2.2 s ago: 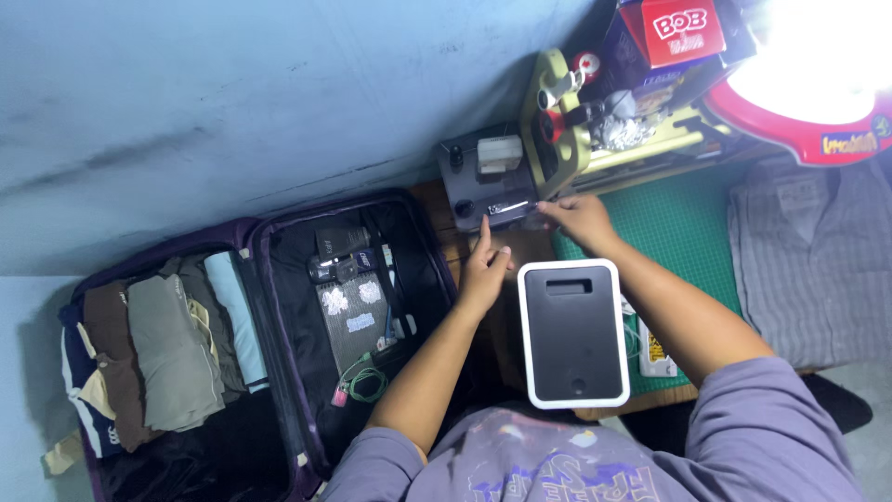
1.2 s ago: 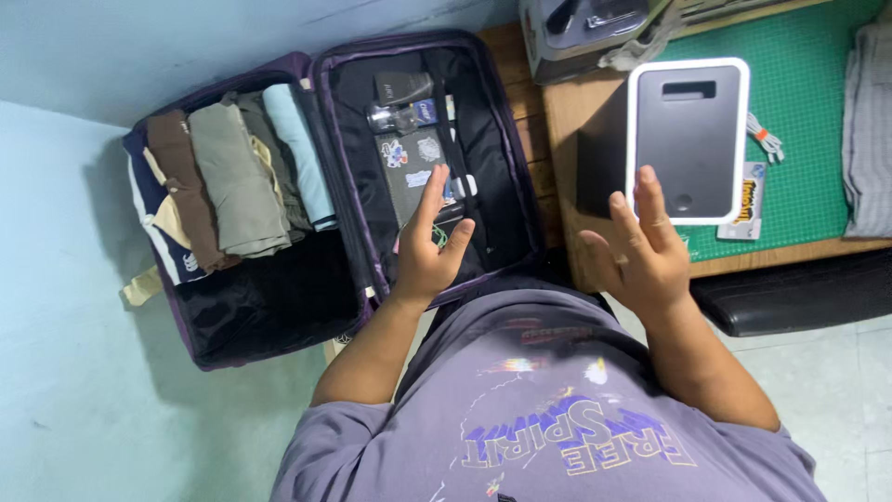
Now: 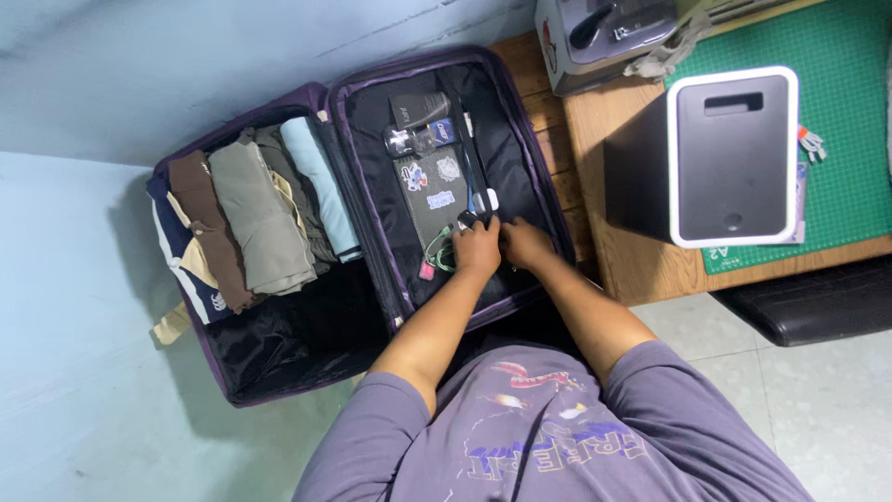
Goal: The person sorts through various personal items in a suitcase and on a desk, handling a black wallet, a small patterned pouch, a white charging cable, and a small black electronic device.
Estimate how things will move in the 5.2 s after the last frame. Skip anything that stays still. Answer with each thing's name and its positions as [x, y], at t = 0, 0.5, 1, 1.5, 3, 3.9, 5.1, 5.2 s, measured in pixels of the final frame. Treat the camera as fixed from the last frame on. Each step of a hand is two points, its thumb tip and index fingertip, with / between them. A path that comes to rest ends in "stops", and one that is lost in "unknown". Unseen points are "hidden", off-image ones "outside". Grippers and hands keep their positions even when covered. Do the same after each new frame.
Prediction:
black comb: hidden [520, 249] [547, 260] [559, 251] [558, 28] [594, 11] outside outside
left hand: [490, 241]/[493, 218] [512, 255]/[521, 234] [551, 265]/[550, 248] [564, 265]/[565, 248] [548, 56]/[542, 33] [563, 15]/outside [525, 217]/[533, 198] [515, 239]/[521, 221]
right hand: [500, 241]/[501, 231] [525, 254]/[533, 253] [559, 266]/[563, 261] [578, 278]/[582, 262] [548, 219]/[552, 176] [556, 204]/[563, 153] [568, 213]/[592, 165] [563, 226]/[587, 180]

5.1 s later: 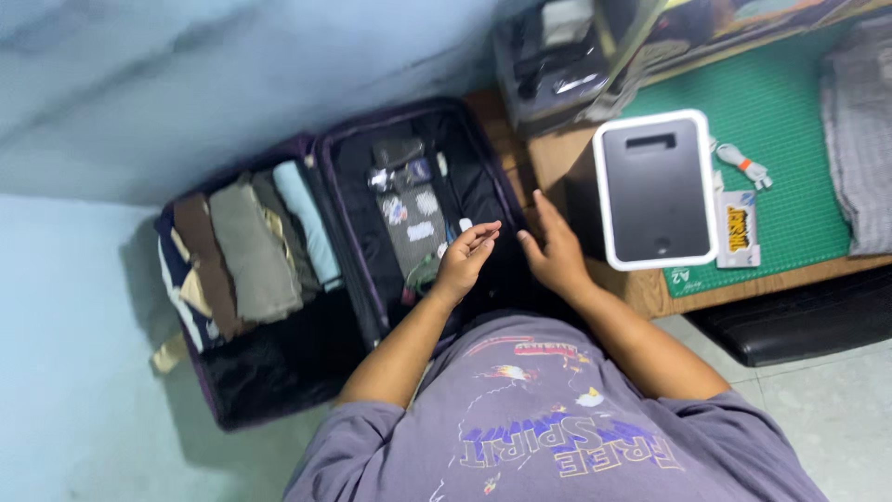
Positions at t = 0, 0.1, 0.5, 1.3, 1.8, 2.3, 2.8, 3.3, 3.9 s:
white folding-pin charger plug: [466, 224] [466, 224] [466, 224] [449, 227] [495, 259] [595, 320] [644, 348] [640, 345] [612, 345]
left hand: [488, 241]/[494, 225] [481, 262]/[486, 245] [452, 290]/[460, 276] [409, 308]/[420, 302] [443, 290]/[453, 283] [564, 339]/[573, 288] [635, 362]/[651, 333] [639, 387]/[648, 339] [620, 362]/[628, 340]
right hand: [522, 235]/[538, 193] [519, 247]/[535, 206] [500, 268]/[508, 231] [456, 243]/[443, 200] [498, 275]/[510, 243] [620, 339]/[608, 297] [638, 365]/[647, 328] [644, 364]/[641, 335] [626, 357]/[627, 333]

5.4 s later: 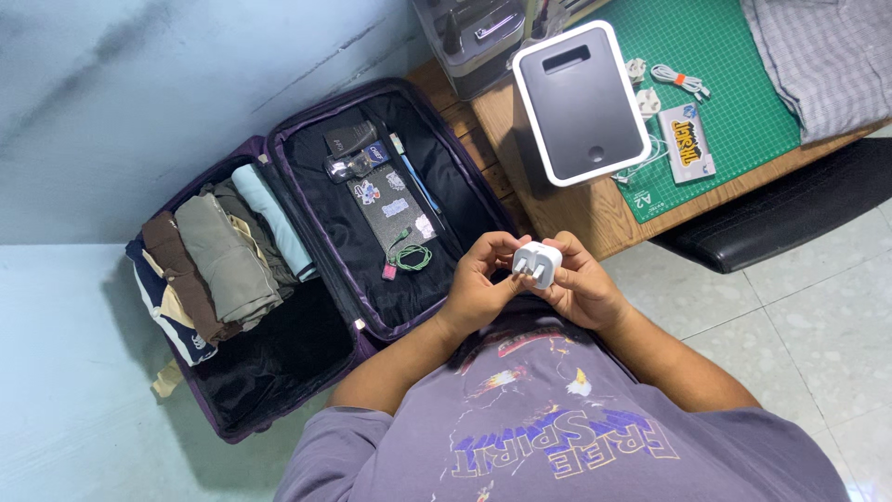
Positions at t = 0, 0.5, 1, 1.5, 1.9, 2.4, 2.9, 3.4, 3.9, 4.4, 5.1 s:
white folding-pin charger plug: [537, 264] [536, 261] [531, 260] [531, 254] [522, 260] [555, 244] [643, 205] [678, 117] [630, 102] [644, 104] [644, 104]
left hand: [532, 277]/[522, 247] [535, 274]/[526, 243] [528, 279]/[520, 267] [532, 294]/[522, 278] [538, 327]/[494, 260] [553, 298]/[546, 249] [634, 279]/[642, 237] [659, 243]/[653, 213] [614, 241]/[602, 217] [587, 236]/[555, 185] [448, 310]/[417, 273]
right hand: [555, 268]/[552, 250] [557, 264]/[551, 249] [556, 258]/[542, 241] [557, 252]/[540, 234] [543, 262]/[535, 243] [585, 240]/[560, 220] [648, 223]/[680, 189] [684, 115]/[716, 88] [636, 109]/[653, 79] [691, 165]/[730, 122] [468, 292]/[454, 254]

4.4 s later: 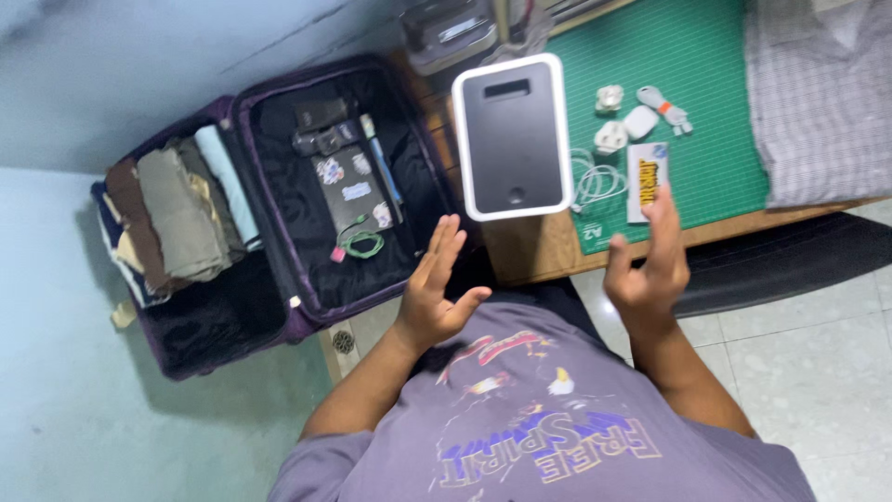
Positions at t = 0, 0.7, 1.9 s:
left hand: [491, 290]/[463, 234] [358, 327]/[331, 286] [331, 318]/[327, 295]
right hand: [617, 234]/[659, 201] [378, 314]/[366, 276] [385, 224]/[388, 222]

